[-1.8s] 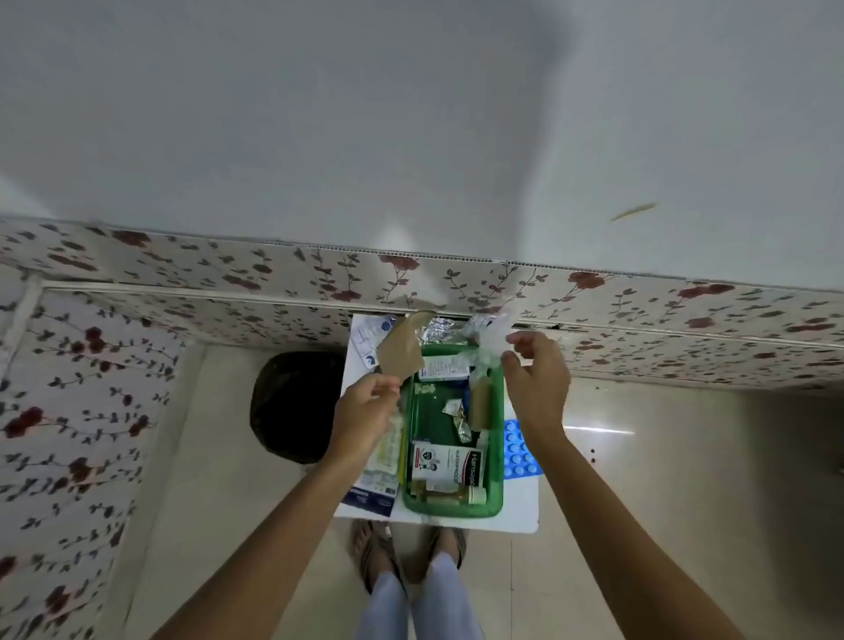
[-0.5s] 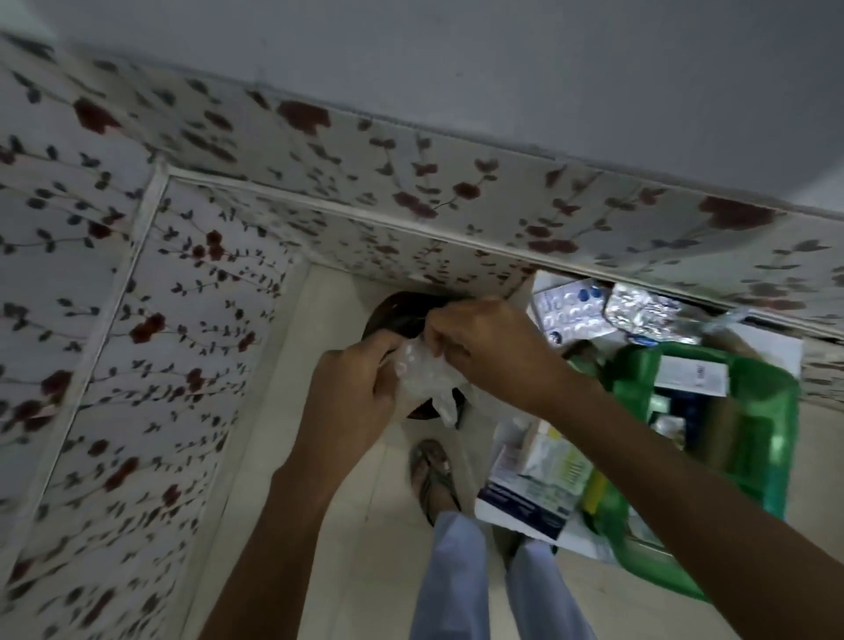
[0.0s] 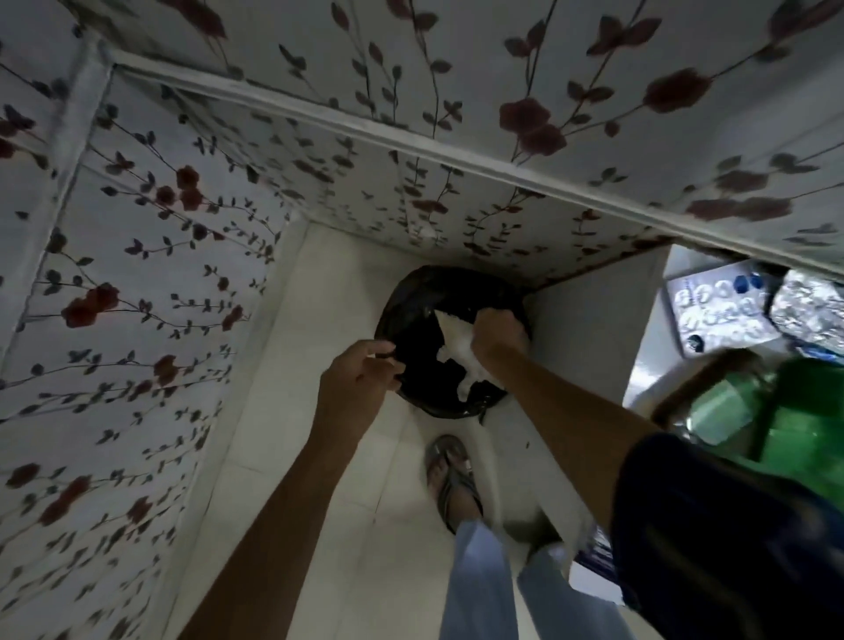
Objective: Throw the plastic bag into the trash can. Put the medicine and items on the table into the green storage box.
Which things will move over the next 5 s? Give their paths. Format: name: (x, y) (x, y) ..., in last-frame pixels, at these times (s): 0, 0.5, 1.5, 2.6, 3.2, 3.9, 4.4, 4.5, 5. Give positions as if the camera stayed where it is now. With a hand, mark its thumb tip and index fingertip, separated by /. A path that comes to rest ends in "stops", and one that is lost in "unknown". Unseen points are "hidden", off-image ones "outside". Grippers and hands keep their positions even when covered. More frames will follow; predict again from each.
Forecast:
crumpled clear plastic bag: (459, 350) (441, 333) (441, 333) hidden hidden hidden hidden hidden hidden
white and yellow medicine packet: (700, 506) (700, 506) (723, 513) (831, 483) (831, 483) hidden hidden hidden hidden
brown bottle with green label: (719, 406) (719, 406) (719, 406) (721, 407) (760, 433) outside outside outside outside
left hand: (388, 362)/(398, 348) (437, 370)/(452, 355) (731, 523)/(693, 520) (734, 454)/(681, 395) (780, 455)/(717, 395) outside/(834, 469) (707, 501)/(685, 459) (683, 503)/(651, 455) (681, 529)/(626, 461)
right hand: (486, 334)/(486, 334) (489, 345)/(475, 337) outside outside outside outside outside outside outside

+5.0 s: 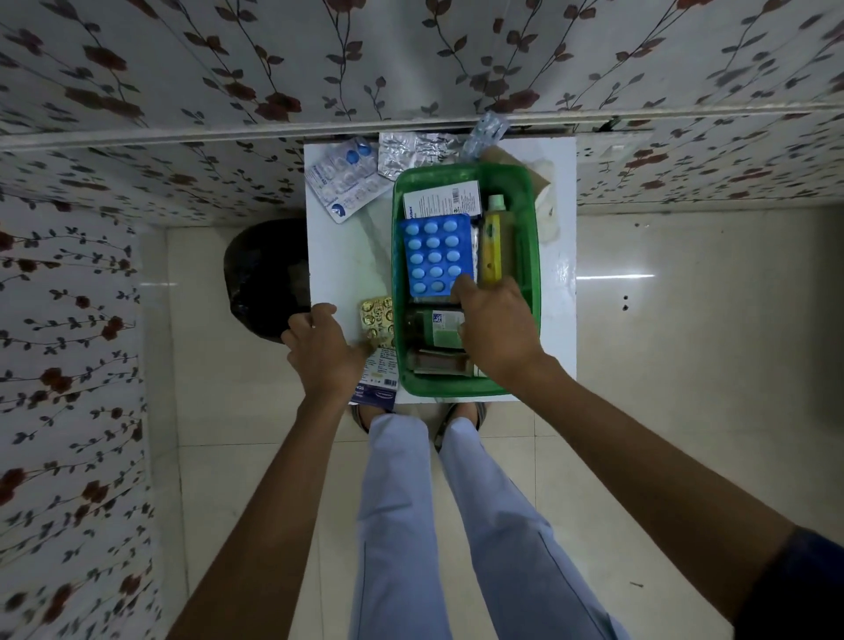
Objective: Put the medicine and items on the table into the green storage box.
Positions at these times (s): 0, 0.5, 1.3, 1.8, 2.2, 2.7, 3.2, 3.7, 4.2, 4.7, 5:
brown bottle with green label: (444, 329) (444, 329) (437, 265) (460, 295) stops
blue blister pack: (438, 256) (448, 255) (477, 333) (477, 333) (477, 333) (477, 333) (477, 333) hidden hidden hidden hidden
white and navy flat packet: (376, 377) (363, 387) (316, 253) (440, 241) (470, 260) stops
gold blister pack: (377, 319) (377, 319) (377, 319) (375, 318) (374, 317) (357, 306) (414, 272) (476, 329) (467, 332) stops
tan bandage roll: (517, 169) (517, 169) (517, 169) (517, 169) (513, 165) (548, 178) (514, 297) stops
white gauze roll: (546, 209) (546, 209) (546, 209) (546, 209) (546, 209) (546, 209) (546, 209) (559, 184) (473, 228) (485, 225) (485, 225)
small silver blister pack: (484, 135) (484, 135) (484, 135) (484, 135) (484, 135) (484, 135) (484, 135) (484, 135) (484, 135) (498, 151) (513, 157)
left hand: (377, 340)/(330, 309) (350, 345)/(358, 343) (263, 258)/(257, 247) (414, 270)/(415, 252) (370, 310)/(358, 274) (351, 292)/(337, 277) (419, 251)/(408, 224) (472, 311)/(473, 287) (418, 247)/(434, 212) (352, 186)/(341, 169) (368, 193)/(347, 160)
right hand: (475, 320)/(462, 284) (496, 275)/(476, 267) (433, 292)/(445, 271) (535, 238)/(520, 232) (538, 168)/(544, 150) (545, 173)/(560, 144) (565, 198)/(588, 169) (561, 205)/(581, 187) (493, 220)/(504, 181) (526, 150)/(508, 139) (519, 193)/(513, 175)

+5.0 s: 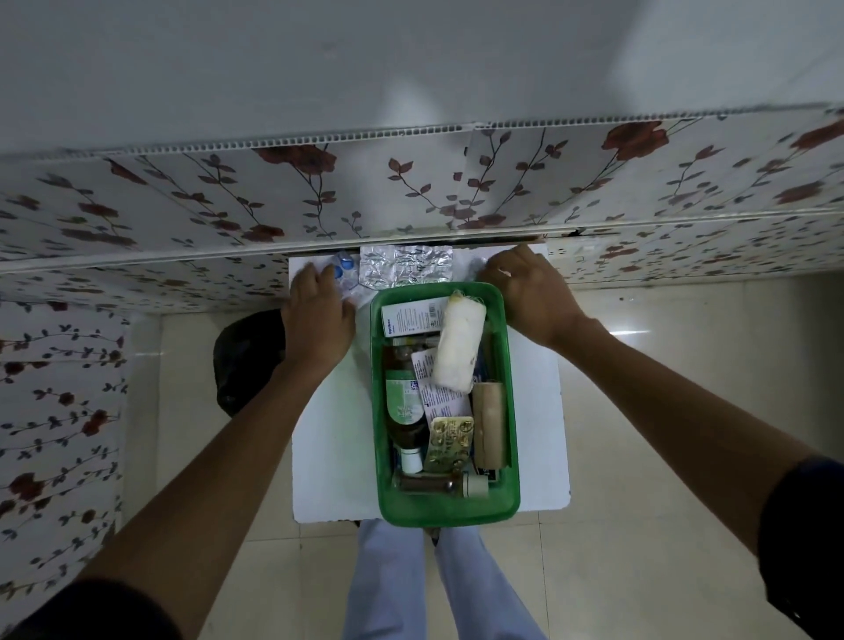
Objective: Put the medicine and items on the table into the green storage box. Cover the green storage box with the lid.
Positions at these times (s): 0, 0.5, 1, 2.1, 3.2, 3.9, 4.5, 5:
gold blister pack: (448, 443) (448, 443) (448, 443) (448, 443) hidden hidden (430, 423) (379, 419)
tan bandage roll: (489, 425) (489, 425) (489, 425) (489, 425) (489, 425) (489, 425) (448, 452) (384, 449)
white gauze roll: (459, 343) (459, 343) (459, 343) (459, 343) (459, 343) (459, 343) (409, 339) (352, 345)
silver blister pack with blue marks: (340, 273) (337, 315) (416, 387) (434, 396) hidden hidden hidden hidden
small silver blister pack: (486, 269) (508, 276) (535, 327) (397, 361) (397, 361) (397, 361) (357, 373) (303, 378)
large silver foil strip: (406, 265) (406, 265) (406, 265) (401, 266) (416, 400) (416, 436) (388, 449) (340, 446)
green storage box: (444, 402) (444, 402) (444, 402) (444, 402) (444, 402) (444, 402) (401, 410) (342, 414)
left hand: (350, 300)/(330, 269) (308, 311)/(305, 294) (394, 400)/(386, 381) (351, 284)/(350, 270) (362, 396)/(362, 374) (376, 394)/(375, 371) (330, 434)/(340, 396) (286, 438)/(294, 400)
right hand: (496, 296)/(488, 279) (515, 287)/(507, 252) (541, 334)/(553, 301) (458, 259)/(460, 253) (451, 423)/(450, 387) (436, 427)/(449, 421) (507, 387)/(528, 372) (511, 397)/(514, 388)

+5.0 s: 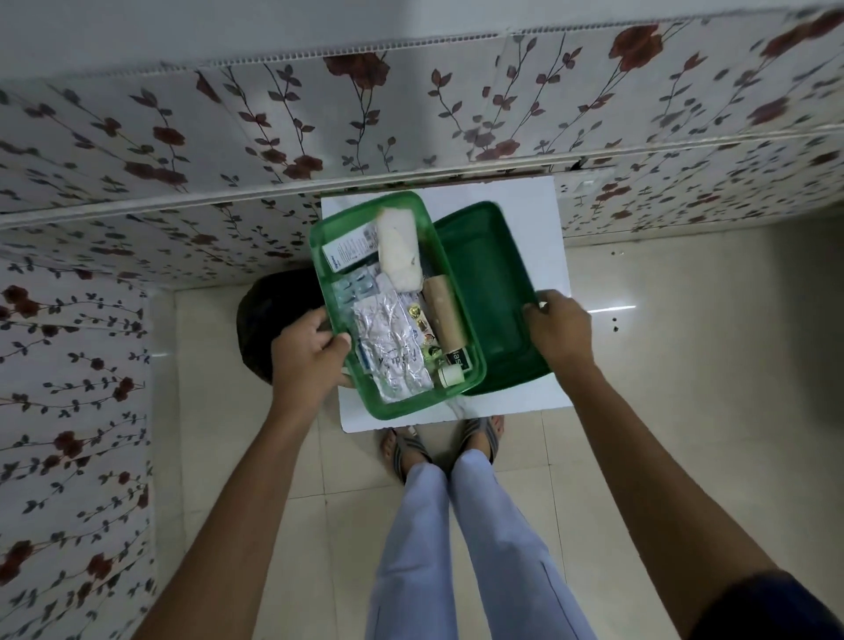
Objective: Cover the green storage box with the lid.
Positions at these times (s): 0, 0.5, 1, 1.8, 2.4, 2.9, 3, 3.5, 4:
large silver foil strip: (390, 344) (427, 321) hidden hidden hidden hidden hidden hidden hidden
green storage box: (397, 305) (437, 303) (462, 295) (462, 295) (462, 295) (479, 291) (478, 292) (477, 291) (475, 302)
green lid with yellow label: (491, 297) (484, 272) (459, 288) (451, 288) (471, 289) (471, 285) (472, 286) (470, 283) (467, 295)
left hand: (343, 338)/(346, 308) (410, 307)/(402, 288) (412, 276)/(400, 249) (412, 297)/(413, 290) (437, 200)/(409, 225) (446, 291)/(428, 288) (440, 297)/(424, 296) (453, 345)/(419, 338) (451, 361)/(418, 353)
right hand: (534, 303)/(534, 300) (445, 337)/(483, 302) (455, 304)/(512, 242) (457, 309)/(510, 237) (488, 180)/(506, 196) (493, 271)/(508, 260) (492, 274)/(509, 266) (501, 357)/(515, 311) (506, 363)/(512, 315)

